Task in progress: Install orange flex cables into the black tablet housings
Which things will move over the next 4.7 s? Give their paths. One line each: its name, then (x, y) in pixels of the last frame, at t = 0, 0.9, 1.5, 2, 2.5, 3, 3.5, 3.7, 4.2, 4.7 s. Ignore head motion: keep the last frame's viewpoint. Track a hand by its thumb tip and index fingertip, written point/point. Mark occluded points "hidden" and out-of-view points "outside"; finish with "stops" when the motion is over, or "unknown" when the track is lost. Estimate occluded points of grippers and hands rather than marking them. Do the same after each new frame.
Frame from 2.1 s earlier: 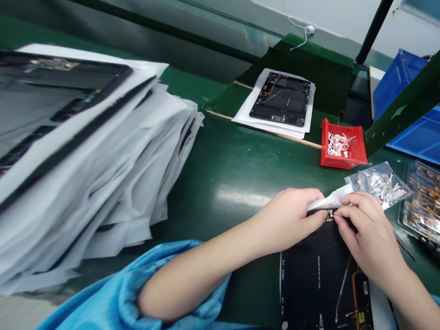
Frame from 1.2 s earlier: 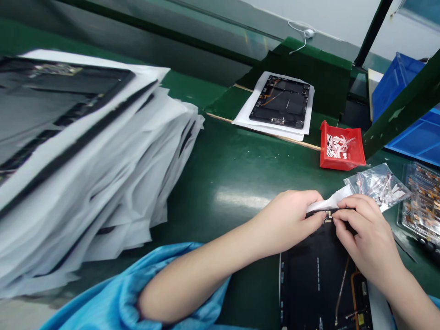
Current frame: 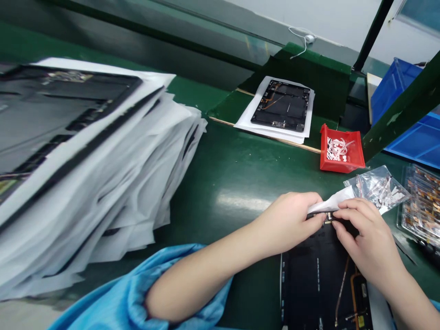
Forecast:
white protective sheet: (333, 202) (333, 201) (333, 202) (333, 202) (333, 203) (334, 204) (333, 206) (334, 206) (329, 211) (329, 214)
thin cable with small connector board: (329, 218) (327, 218) (328, 218) (328, 220) (329, 219) (329, 220) (328, 221) (329, 221) (332, 225) (332, 227)
left hand: (323, 217)/(318, 223) (320, 217)/(317, 223) (320, 216)/(319, 224) (320, 218)/(320, 224) (321, 218)/(322, 222) (320, 219)/(320, 225) (320, 220)/(319, 227) (321, 221)/(321, 226) (324, 224)/(322, 230) (326, 227)/(323, 232)
right hand: (339, 220)/(333, 218) (338, 219)/(331, 222) (337, 220)/(332, 222) (337, 222)/(332, 225) (337, 221)/(334, 224) (338, 221)/(335, 226) (338, 224)/(334, 229) (337, 223)/(340, 222) (337, 224)/(335, 217) (336, 228)/(337, 222)

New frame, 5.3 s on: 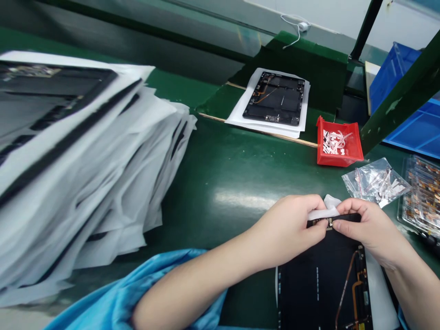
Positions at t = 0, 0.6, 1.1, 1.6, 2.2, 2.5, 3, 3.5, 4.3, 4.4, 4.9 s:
black tablet housing: (323, 279) (324, 278) (322, 279) (322, 279) (322, 279) (321, 279) (320, 279) (319, 271) (324, 265) stops
white protective sheet: (326, 210) (327, 210) (327, 211) (326, 211) (326, 213) (326, 213) (325, 212) (327, 197) (330, 188) stops
thin cable with small connector board: (329, 224) (330, 224) (330, 225) (331, 225) (331, 227) (331, 228) (329, 227) (323, 214) (325, 208) (325, 207) (328, 209)
left hand: (322, 225)/(317, 229) (322, 224)/(318, 229) (322, 226)/(319, 230) (323, 226)/(320, 231) (323, 227)/(321, 231) (324, 228)/(324, 233) (323, 226)/(320, 230) (321, 214)/(314, 220) (319, 207)/(305, 212) stops
right hand: (333, 225)/(336, 220) (333, 227)/(336, 221) (331, 228)/(335, 222) (334, 229)/(335, 222) (332, 230)/(336, 225) (330, 230)/(335, 226) (333, 229)/(333, 217) (339, 227)/(335, 208) (347, 210)/(346, 214) (349, 210)/(345, 213) (351, 215)/(347, 221)

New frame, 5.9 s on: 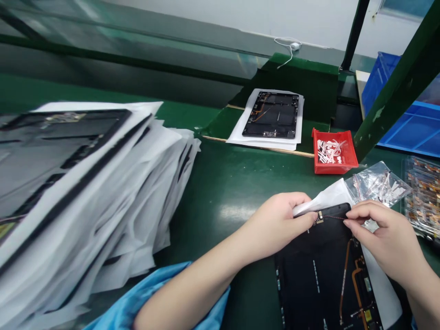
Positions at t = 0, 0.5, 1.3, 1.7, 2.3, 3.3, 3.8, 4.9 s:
left hand: (317, 217)/(308, 224) (317, 216)/(309, 224) (317, 216)/(309, 224) (316, 216)/(309, 224) (315, 216)/(308, 223) (316, 216)/(308, 223) (316, 216)/(307, 224) (309, 212)/(315, 191)
right hand: (351, 219)/(348, 222) (353, 222)/(346, 211) (354, 226)/(346, 213) (353, 229)/(346, 214) (353, 229)/(346, 217) (352, 228)/(346, 217) (356, 222)/(348, 214) (350, 209)/(335, 199)

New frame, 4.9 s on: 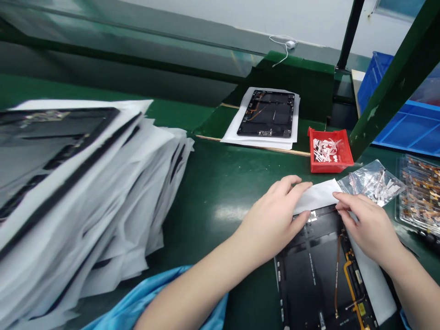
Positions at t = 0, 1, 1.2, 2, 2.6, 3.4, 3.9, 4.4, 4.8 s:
white protective sheet: (322, 195) (330, 231) stops
left hand: (306, 211)/(311, 190) (332, 212)/(333, 219) (334, 212)/(334, 219) stops
right hand: (346, 208)/(331, 197) (344, 213)/(340, 209) (342, 212)/(338, 211) (338, 212)/(340, 223) (340, 215)/(338, 217) (341, 215)/(338, 220) (343, 214)/(340, 217) (339, 211)/(350, 228) (339, 212)/(344, 223)

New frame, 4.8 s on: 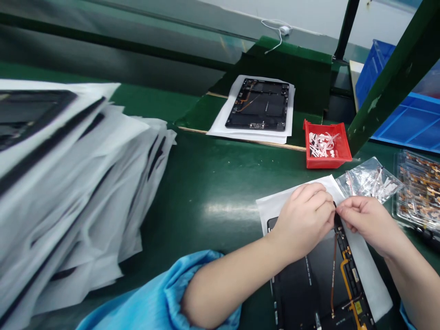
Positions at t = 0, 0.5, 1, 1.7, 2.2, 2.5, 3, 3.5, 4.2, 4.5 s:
left hand: (332, 210)/(332, 215) (329, 211)/(332, 215) (328, 209)/(330, 216) (321, 213)/(328, 206) (316, 215)/(321, 213) (318, 213)/(320, 217) (318, 212)/(320, 220) (318, 211)/(318, 217) stops
right hand: (336, 210)/(341, 221) (339, 209)/(336, 215) (335, 206)/(345, 227) (338, 208)/(337, 215) (338, 209)/(337, 214) (338, 208)/(337, 213) (340, 208)/(339, 213) (340, 209)/(341, 215) (344, 209)/(346, 218) (345, 209)/(347, 219)

